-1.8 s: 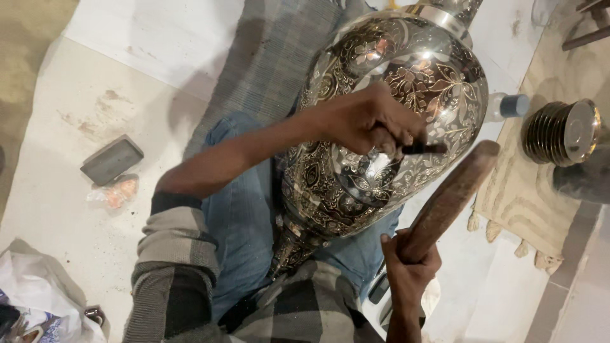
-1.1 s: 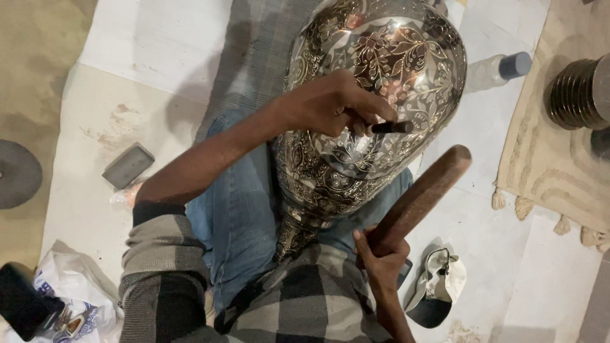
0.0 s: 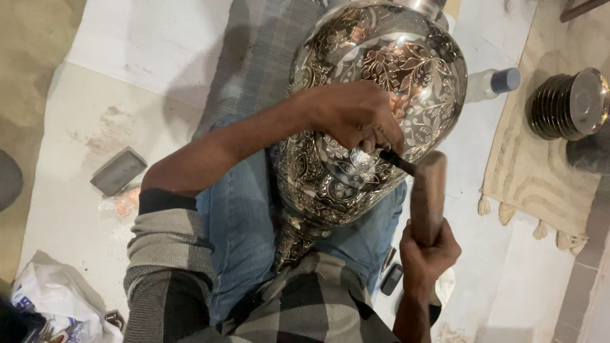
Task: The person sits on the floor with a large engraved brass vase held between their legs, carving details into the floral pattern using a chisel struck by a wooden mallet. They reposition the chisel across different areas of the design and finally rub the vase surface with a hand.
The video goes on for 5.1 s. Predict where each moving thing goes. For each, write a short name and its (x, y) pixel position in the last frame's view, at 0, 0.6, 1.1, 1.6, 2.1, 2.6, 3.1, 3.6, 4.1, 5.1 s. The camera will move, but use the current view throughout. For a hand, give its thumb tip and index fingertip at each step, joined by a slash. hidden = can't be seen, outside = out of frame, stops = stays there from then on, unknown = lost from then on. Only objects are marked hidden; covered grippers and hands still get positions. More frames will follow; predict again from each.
small dark metal chisel: (396, 161) (401, 165) (400, 168) (400, 165) (397, 167) (397, 123) (353, 98) (348, 88) (355, 92) (362, 97)
wooden stick mallet: (428, 200) (444, 214) (455, 219) (480, 251) (477, 245) (447, 221) (380, 213) (476, 101) (411, 56) (400, 55)
left hand: (379, 143)/(398, 155) (380, 142)/(399, 155) (382, 141)/(406, 157) (382, 147)/(399, 156) (379, 146)/(391, 158) (390, 126)/(400, 123) (345, 106)/(353, 99) (335, 97)/(350, 77) (345, 99)/(358, 78) (352, 99)/(366, 81)
right hand: (407, 221)/(413, 230) (411, 224)/(419, 228) (412, 222)/(420, 226) (411, 226)/(418, 232) (407, 225)/(423, 232) (388, 231)/(395, 233) (344, 260)/(351, 248) (430, 164)/(440, 136) (448, 143)/(457, 114) (438, 139)/(450, 116)

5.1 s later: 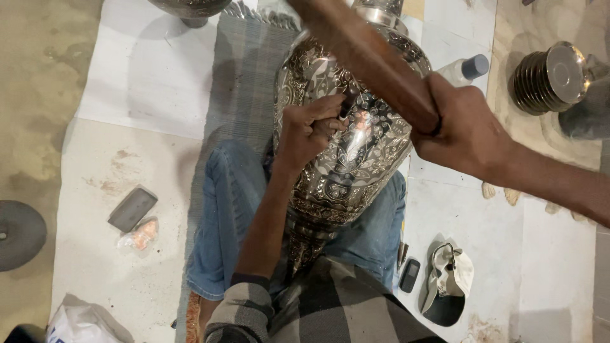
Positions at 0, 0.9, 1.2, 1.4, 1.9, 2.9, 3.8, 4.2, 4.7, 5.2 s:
small dark metal chisel: (346, 106) (327, 86) (354, 98) (349, 98) (353, 97) (357, 101) (326, 82) (393, 141) (397, 152) (392, 156)
wooden stick mallet: (372, 62) (366, 65) (377, 63) (422, 56) (377, 57) (365, 64) (447, 82) (424, 182) (438, 181) (514, 211)
left hand: (337, 109)/(346, 91) (332, 104)/(334, 79) (337, 103)/(351, 88) (341, 110)/(349, 103) (346, 106)/(351, 89) (346, 108)/(354, 87) (338, 105)/(336, 85) (365, 136)/(392, 135) (369, 137)/(399, 142) (361, 141)/(393, 146)
right hand: (422, 131)/(429, 108) (424, 141)/(425, 113) (424, 142)/(428, 112) (421, 131)/(434, 98) (433, 135)/(438, 111) (438, 129)/(446, 104) (412, 162)/(421, 144) (377, 230)/(388, 220) (403, 229)/(414, 221) (420, 217)/(437, 217)

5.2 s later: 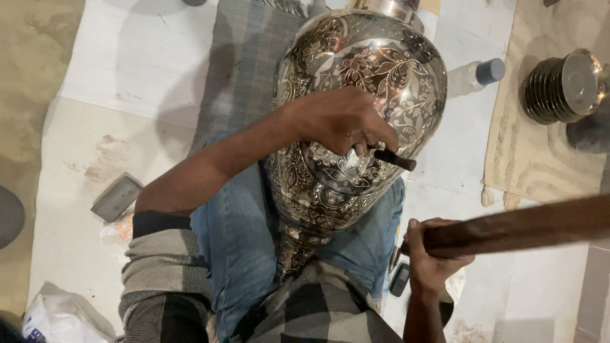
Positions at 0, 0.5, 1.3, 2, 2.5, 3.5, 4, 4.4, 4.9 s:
small dark metal chisel: (393, 159) (389, 160) (391, 168) (402, 149) (398, 150) (381, 150) (381, 152) (381, 149) (360, 92)
wooden stick mallet: (515, 227) (426, 173) (435, 177) (449, 187) (440, 169) (415, 161) (480, 186) (455, 172) (423, 171)
left hand: (362, 141)/(395, 148) (358, 141)/(397, 152) (362, 145)/(398, 156) (368, 139)/(402, 140) (366, 136)/(396, 143) (361, 133)/(380, 140) (359, 131)/(379, 145) (363, 135)/(383, 141) (346, 104)/(367, 88)
right hand: (416, 224)/(434, 225) (400, 217)/(408, 217) (399, 218)/(410, 218) (376, 226)/(389, 222) (381, 216)/(394, 207) (389, 208)/(397, 204) (395, 203)/(401, 204) (393, 203)/(407, 201) (371, 215)/(381, 209)

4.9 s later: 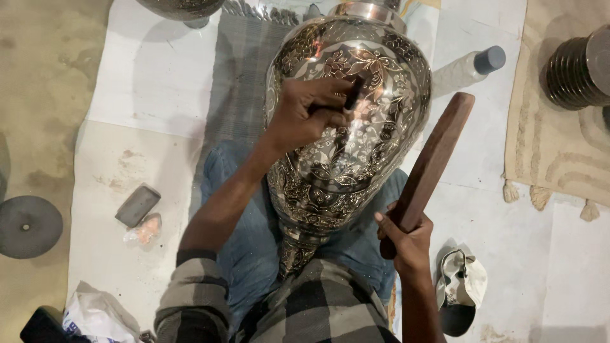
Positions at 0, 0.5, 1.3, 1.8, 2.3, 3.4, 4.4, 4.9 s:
small dark metal chisel: (354, 93) (347, 94) (348, 98) (350, 103) (355, 98) (353, 101) (373, 110) (366, 102)
wooden stick mallet: (431, 168) (402, 101) (370, 53) (358, 68) (385, 53) (443, 59) (422, 97) (413, 82)
left hand: (342, 106)/(359, 89) (332, 102)/(344, 85) (335, 100)/(344, 86) (341, 105)/(347, 93) (341, 105)/(348, 90) (335, 108)/(346, 92) (347, 99)/(377, 101) (335, 94)/(371, 91)
right hand: (379, 216)/(389, 209) (409, 190)/(423, 163) (432, 136)/(439, 106) (431, 146)/(438, 119) (429, 136)/(440, 111) (422, 129)/(433, 101) (400, 180)/(412, 157) (420, 163)/(433, 150)

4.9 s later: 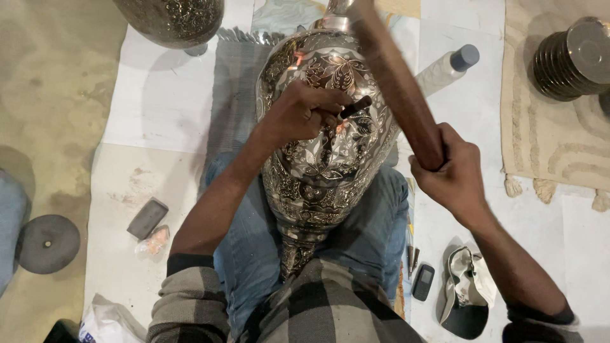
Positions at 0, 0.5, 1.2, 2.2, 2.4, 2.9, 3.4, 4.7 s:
small dark metal chisel: (354, 108) (352, 109) (354, 110) (355, 105) (356, 108) (311, 88) (331, 86) (332, 74)
wooden stick mallet: (397, 86) (409, 77) (385, 85) (384, 80) (386, 85) (408, 122) (421, 53) (361, 51)
left hand: (325, 103)/(357, 97) (327, 109)/(353, 97) (333, 109)/(359, 104) (345, 111)/(366, 101) (333, 108)/(364, 101) (316, 101)/(320, 77) (325, 93)/(340, 71) (324, 76)/(341, 54)
right hand: (413, 161)/(424, 147) (405, 153)/(416, 136) (401, 159)/(413, 148) (399, 153)/(411, 140) (407, 158)/(417, 143) (385, 188)/(394, 173) (407, 128)/(419, 104) (416, 121)/(421, 97)

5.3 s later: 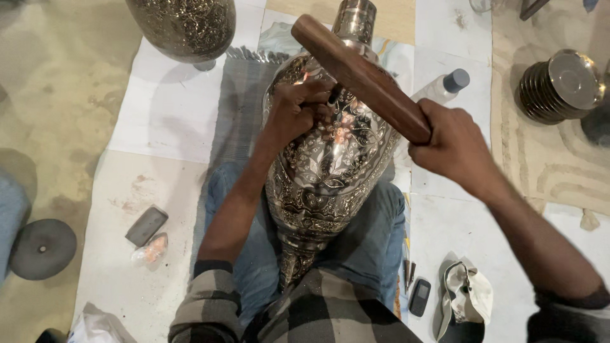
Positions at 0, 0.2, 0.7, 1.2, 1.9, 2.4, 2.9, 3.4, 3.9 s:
small dark metal chisel: (335, 94) (350, 87) (381, 150) (382, 155) (382, 159) (383, 164) (381, 165) (306, 108) (197, 178)
wooden stick mallet: (362, 81) (443, 124) (421, 205) (476, 182) (470, 175) (435, 177) (424, 185) (432, 209) (379, 216)
left hand: (325, 98)/(339, 76) (343, 96)/(355, 84) (357, 139)/(377, 141) (353, 144)/(379, 145) (357, 144)/(381, 151) (355, 146)/(384, 155) (357, 154)/(383, 158) (311, 116)/(313, 106) (207, 177)/(206, 172)
right hand: (411, 150)/(414, 129) (384, 184)/(393, 184) (378, 239)/(385, 236) (412, 212)/(424, 211) (409, 207)/(419, 205) (409, 214)/(418, 212) (406, 216)/(415, 214) (383, 239)/(393, 235) (355, 237)/(355, 233)

